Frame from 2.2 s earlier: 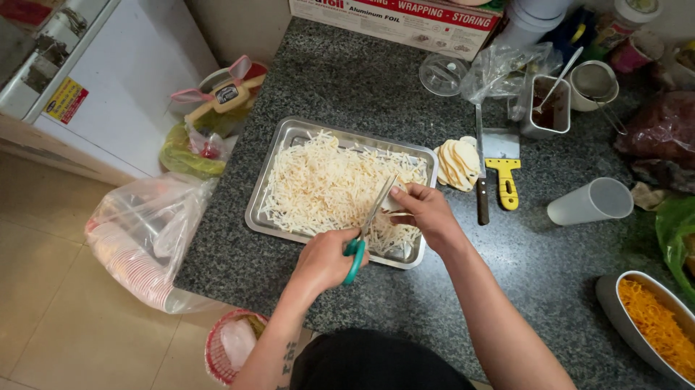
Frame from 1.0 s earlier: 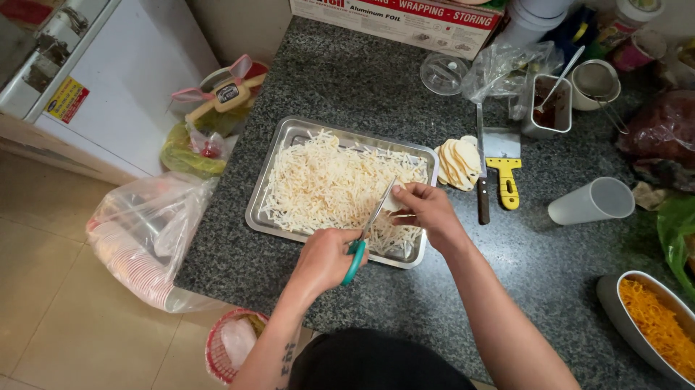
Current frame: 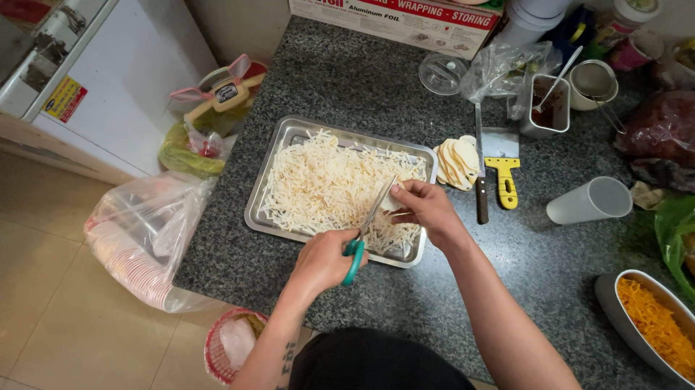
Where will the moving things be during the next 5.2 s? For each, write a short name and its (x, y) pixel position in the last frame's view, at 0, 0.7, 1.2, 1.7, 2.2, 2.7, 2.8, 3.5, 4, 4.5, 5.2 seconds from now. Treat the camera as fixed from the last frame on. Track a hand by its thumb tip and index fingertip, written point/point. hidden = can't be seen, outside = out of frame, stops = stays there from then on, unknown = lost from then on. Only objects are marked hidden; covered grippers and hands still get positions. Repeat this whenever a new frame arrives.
left hand: (370, 255)/(361, 238) (369, 257)/(367, 247) (364, 250)/(358, 235) (369, 256)/(362, 242) (365, 253)/(363, 242) (364, 249)/(359, 243) (362, 251)/(357, 243) (366, 253)/(358, 251) stops

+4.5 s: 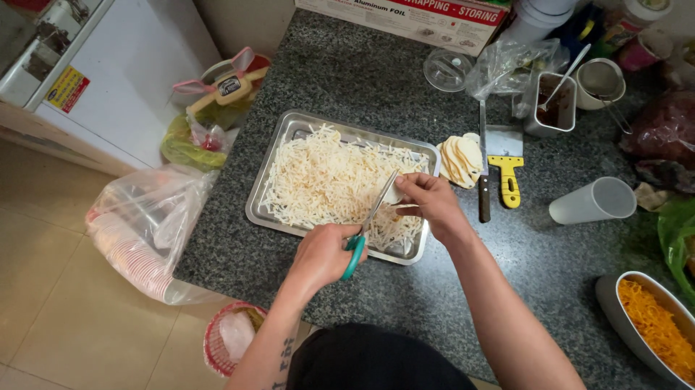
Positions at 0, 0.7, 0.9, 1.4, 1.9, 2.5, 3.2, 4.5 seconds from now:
left hand: (368, 253)/(364, 250) (370, 251)/(361, 251) (364, 248)/(358, 238) (369, 254)/(363, 236) (369, 250)/(362, 246) (370, 251)/(366, 243) (366, 246)/(356, 227) (368, 252)/(365, 242)

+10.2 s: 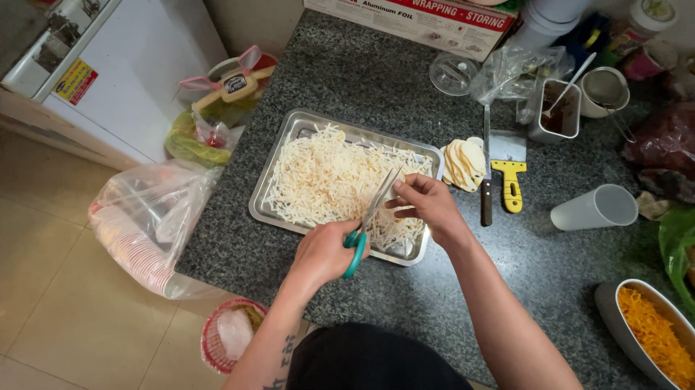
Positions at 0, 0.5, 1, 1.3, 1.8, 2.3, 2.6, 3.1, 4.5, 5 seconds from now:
left hand: (373, 248)/(363, 233) (370, 249)/(365, 239) (371, 249)/(365, 246) (368, 242)/(358, 226) (369, 248)/(362, 237) (368, 250)/(366, 245) (368, 249)/(365, 243) (368, 246)/(360, 227) (367, 248)/(360, 247) (372, 250)/(364, 231)

